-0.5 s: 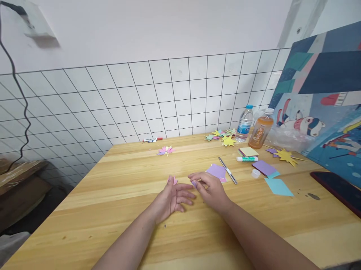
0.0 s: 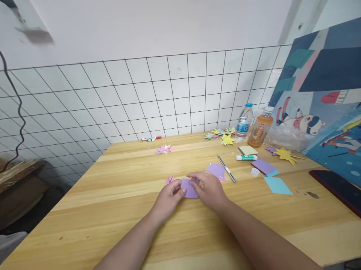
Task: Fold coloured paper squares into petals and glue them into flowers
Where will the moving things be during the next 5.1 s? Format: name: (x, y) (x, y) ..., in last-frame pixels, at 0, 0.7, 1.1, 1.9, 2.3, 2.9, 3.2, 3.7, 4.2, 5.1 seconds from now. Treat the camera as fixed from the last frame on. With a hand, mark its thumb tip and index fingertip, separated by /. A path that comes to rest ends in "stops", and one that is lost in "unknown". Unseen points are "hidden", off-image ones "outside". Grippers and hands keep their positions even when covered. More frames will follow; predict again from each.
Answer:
purple paper square: (190, 188) (184, 186) (186, 184) (186, 185) (186, 183) (181, 182) (182, 182) (185, 179) stops
left hand: (191, 190)/(192, 187) (183, 185)/(185, 182) (186, 186)/(189, 187) (187, 190)/(186, 199) (185, 187)/(183, 196) (181, 186)/(178, 195) (183, 187)/(179, 196) (183, 186)/(182, 195) (182, 182)/(184, 184) (186, 186)/(187, 180)
right hand: (193, 182)/(187, 177) (193, 188)/(182, 186) (189, 186)/(189, 187) (189, 183)/(190, 187) (186, 188)/(186, 187) (198, 173)/(200, 176) (191, 181)/(188, 180) (192, 180)/(192, 182) (193, 183)/(191, 169) (188, 182)/(189, 183)

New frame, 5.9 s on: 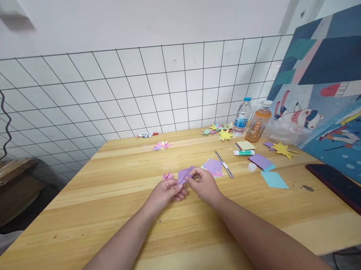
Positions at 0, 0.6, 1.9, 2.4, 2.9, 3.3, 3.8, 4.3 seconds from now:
purple paper square: (184, 175) (181, 175) (186, 178) (186, 176) (189, 181) (188, 183) (188, 187) (186, 187)
right hand: (186, 178)/(189, 179) (184, 181)/(186, 172) (187, 180)/(186, 171) (185, 178)/(186, 172) (186, 182)/(187, 180) (185, 183)/(185, 181) (187, 181)/(183, 182) (190, 184)/(182, 186)

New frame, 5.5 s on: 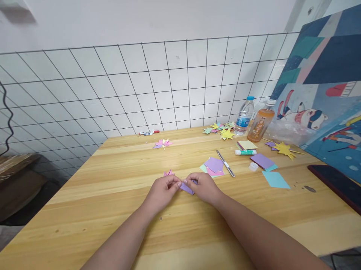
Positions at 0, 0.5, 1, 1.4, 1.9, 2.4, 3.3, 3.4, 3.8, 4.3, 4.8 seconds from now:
purple paper square: (187, 187) (188, 188) (187, 188) (186, 185) (183, 188) (185, 194) (177, 177) (178, 177) (180, 176) (181, 175) (178, 177)
left hand: (180, 183)/(182, 187) (181, 184)/(184, 187) (179, 183)/(181, 188) (179, 180)/(179, 186) (185, 182)/(185, 190) (189, 190)/(180, 200) (179, 177)/(181, 182) (181, 179)/(183, 184) (186, 184)/(185, 186) (183, 183)/(184, 187) (182, 181)/(183, 187)
right hand: (185, 180)/(185, 187) (185, 182)/(185, 186) (188, 179)/(187, 184) (189, 177)/(189, 181) (185, 179)/(182, 176) (185, 181)/(187, 182) (184, 185)/(181, 184) (184, 183)/(183, 181) (185, 181)/(186, 181) (186, 180)/(184, 167) (184, 181)/(183, 169)

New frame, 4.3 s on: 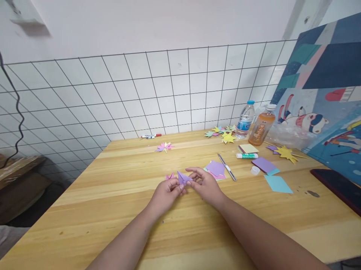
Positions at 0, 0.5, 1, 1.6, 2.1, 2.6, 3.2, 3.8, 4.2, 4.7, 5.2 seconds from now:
right hand: (188, 183)/(186, 170) (186, 184)/(185, 172) (187, 183)/(188, 184) (186, 185)/(186, 184) (187, 190)/(184, 183) (188, 184)/(185, 182) (191, 184)/(188, 171) (189, 184)/(189, 166) (189, 182)/(189, 167) (187, 183)/(187, 169) (188, 177)/(188, 183)

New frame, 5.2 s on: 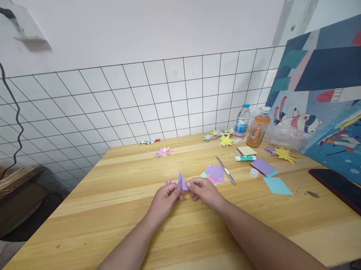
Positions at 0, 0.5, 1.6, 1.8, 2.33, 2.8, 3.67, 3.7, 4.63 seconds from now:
purple paper square: (182, 183) (183, 185) (185, 184) (185, 187) (184, 190) (186, 197) (187, 196) (187, 196) (181, 187)
left hand: (182, 188)/(182, 197) (185, 190)/(185, 196) (183, 189)/(180, 201) (185, 193)/(183, 200) (186, 194)/(185, 193) (186, 191)/(185, 199) (183, 190)/(182, 200) stops
right hand: (186, 183)/(186, 189) (187, 187)/(187, 192) (186, 185)/(188, 184) (186, 186)/(190, 187) (187, 186)/(191, 186) (189, 190)/(186, 190) (184, 190)/(187, 194) (184, 190)/(188, 193) (190, 185)/(191, 176)

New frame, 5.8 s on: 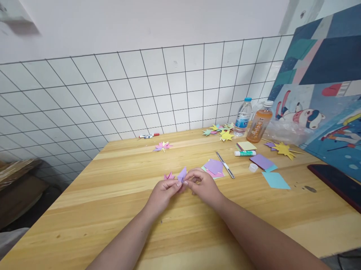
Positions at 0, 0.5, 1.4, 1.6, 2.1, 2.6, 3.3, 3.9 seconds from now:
purple paper square: (182, 176) (182, 176) (184, 180) (183, 181) (186, 184) (182, 180) stops

